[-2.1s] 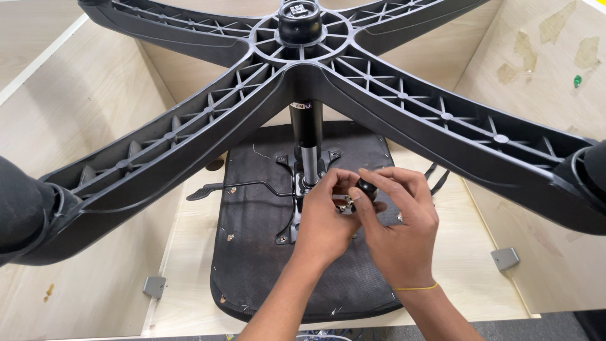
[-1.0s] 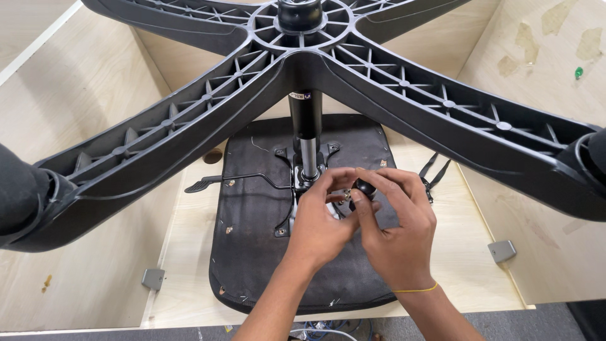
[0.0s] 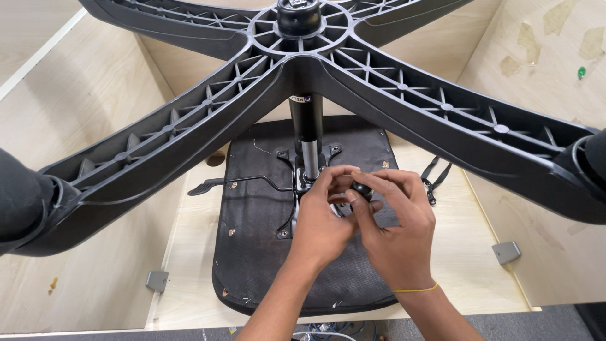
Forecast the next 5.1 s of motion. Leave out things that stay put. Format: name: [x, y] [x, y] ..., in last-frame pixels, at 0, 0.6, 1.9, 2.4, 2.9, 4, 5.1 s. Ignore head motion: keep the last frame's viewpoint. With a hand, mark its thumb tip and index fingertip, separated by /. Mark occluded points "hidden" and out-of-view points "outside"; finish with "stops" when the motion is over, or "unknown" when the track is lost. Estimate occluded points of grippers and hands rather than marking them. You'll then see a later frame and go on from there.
black-handled screwdriver: [361, 193] [367, 188] [359, 190] [367, 185] [372, 187] [365, 183] [334, 191]
left hand: [369, 207]/[356, 173] [377, 200]/[362, 164] [365, 205]/[361, 169] [372, 203]/[369, 169] [376, 206]/[375, 167] [373, 200]/[366, 171] [353, 203]/[346, 183]
right hand: [352, 196]/[358, 172] [364, 191]/[372, 165] [355, 193]/[360, 167] [367, 187]/[368, 161] [374, 185]/[377, 164] [370, 186]/[370, 164] [335, 196]/[332, 173]

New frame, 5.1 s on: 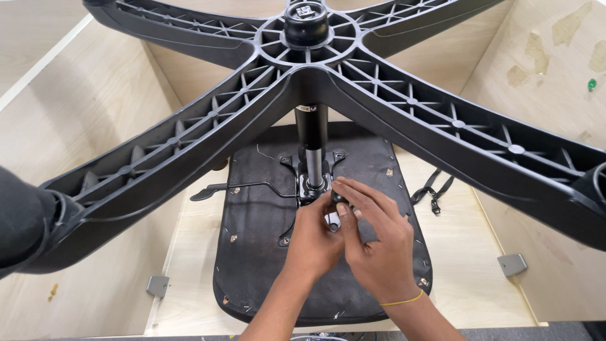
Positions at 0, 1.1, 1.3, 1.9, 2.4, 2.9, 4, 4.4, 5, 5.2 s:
black-handled screwdriver: [339, 201] [365, 197] [363, 196] [369, 198] [368, 200] [368, 207] [369, 200] [362, 199] [370, 196] [364, 195]
left hand: [358, 213]/[351, 193] [367, 213]/[350, 191] [371, 215]/[361, 176] [374, 214]/[371, 179] [380, 212]/[369, 185] [367, 214]/[355, 197] [379, 212]/[356, 186] [377, 211]/[361, 180] [370, 211]/[355, 184] [371, 213]/[367, 174]
right hand: [340, 207]/[338, 183] [354, 202]/[363, 177] [359, 200]/[362, 175] [365, 202]/[373, 177] [364, 204]/[372, 180] [355, 208]/[364, 186] [357, 202]/[368, 180] [359, 200]/[364, 180] [362, 201]/[372, 179] [364, 201]/[371, 178]

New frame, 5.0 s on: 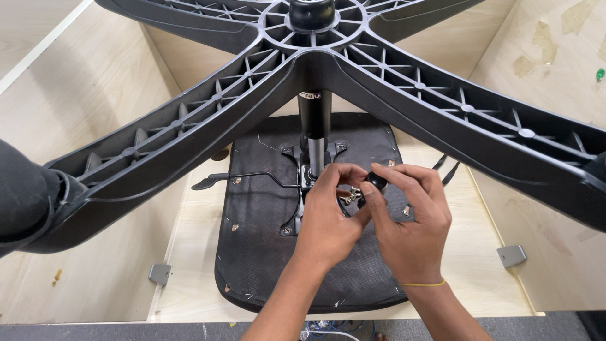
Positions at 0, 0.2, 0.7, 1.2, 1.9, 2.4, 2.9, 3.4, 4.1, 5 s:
left hand: [374, 199]/[360, 172] [375, 201]/[373, 161] [375, 200]/[372, 164] [375, 201]/[368, 166] [375, 199]/[357, 171] [373, 205]/[353, 183] [374, 197]/[364, 169] [376, 195]/[373, 166] [375, 197]/[373, 159] [378, 199]/[370, 168]
right hand: [367, 188]/[378, 166] [369, 188]/[376, 165] [371, 189]/[379, 168] [368, 195]/[375, 170] [354, 194]/[364, 170] [354, 193]/[369, 175] [362, 188]/[369, 170] [364, 188]/[370, 166] [370, 180]/[376, 156] [358, 187]/[367, 166]

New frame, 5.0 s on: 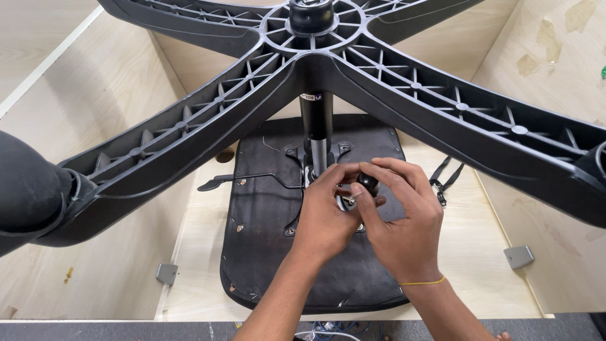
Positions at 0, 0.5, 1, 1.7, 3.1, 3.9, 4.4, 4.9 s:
black-handled screwdriver: [367, 187] [370, 177] [370, 177] [374, 185] [379, 176] [369, 184] [370, 183] [364, 176]
left hand: [377, 199]/[368, 168] [374, 192]/[370, 154] [372, 193]/[370, 151] [380, 199]/[365, 169] [378, 194]/[376, 153] [378, 198]/[375, 168] [380, 197]/[362, 171] [367, 193]/[368, 155]
right hand: [356, 186]/[365, 166] [371, 181]/[373, 156] [369, 180]/[372, 157] [365, 187]/[375, 164] [378, 176]/[384, 151] [360, 188]/[370, 166] [363, 185]/[371, 164] [369, 180]/[368, 158]

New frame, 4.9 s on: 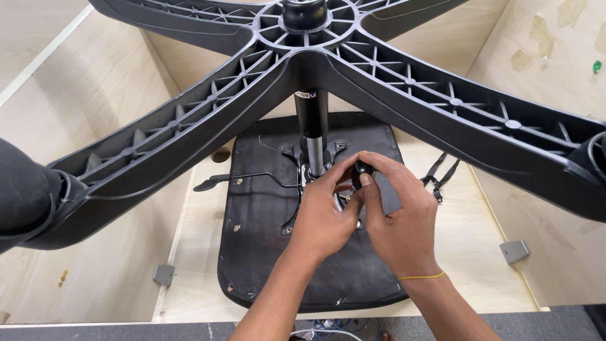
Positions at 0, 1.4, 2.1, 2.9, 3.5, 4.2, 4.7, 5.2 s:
left hand: [364, 191]/[364, 153] [371, 186]/[371, 152] [366, 189]/[367, 153] [362, 188]/[351, 160] [367, 187]/[366, 142] [368, 191]/[356, 162] [375, 190]/[364, 159] [369, 183]/[367, 147]
right hand: [365, 177]/[364, 156] [362, 180]/[369, 158] [368, 175]/[372, 150] [351, 183]/[358, 154] [361, 172]/[363, 150] stops

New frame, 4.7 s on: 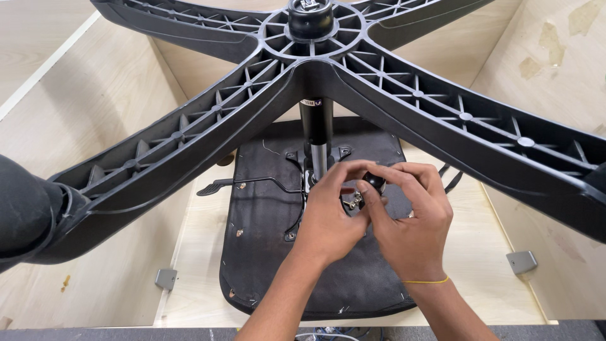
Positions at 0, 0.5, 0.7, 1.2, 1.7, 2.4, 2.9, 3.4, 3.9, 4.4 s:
left hand: [382, 200]/[371, 168] [376, 193]/[374, 157] [375, 194]/[368, 159] [375, 200]/[367, 164] [378, 196]/[372, 161] [381, 200]/[364, 173] [376, 200]/[366, 171] [380, 202]/[364, 161] [378, 212]/[355, 159] [375, 213]/[353, 165]
right hand: [363, 186]/[375, 164] [364, 183]/[373, 161] [369, 187]/[369, 167] [366, 188]/[365, 165] [374, 184]/[370, 161] [362, 188]/[370, 166] [371, 186]/[376, 165] [372, 186]/[374, 166] [359, 195]/[368, 176] [357, 197]/[358, 171]

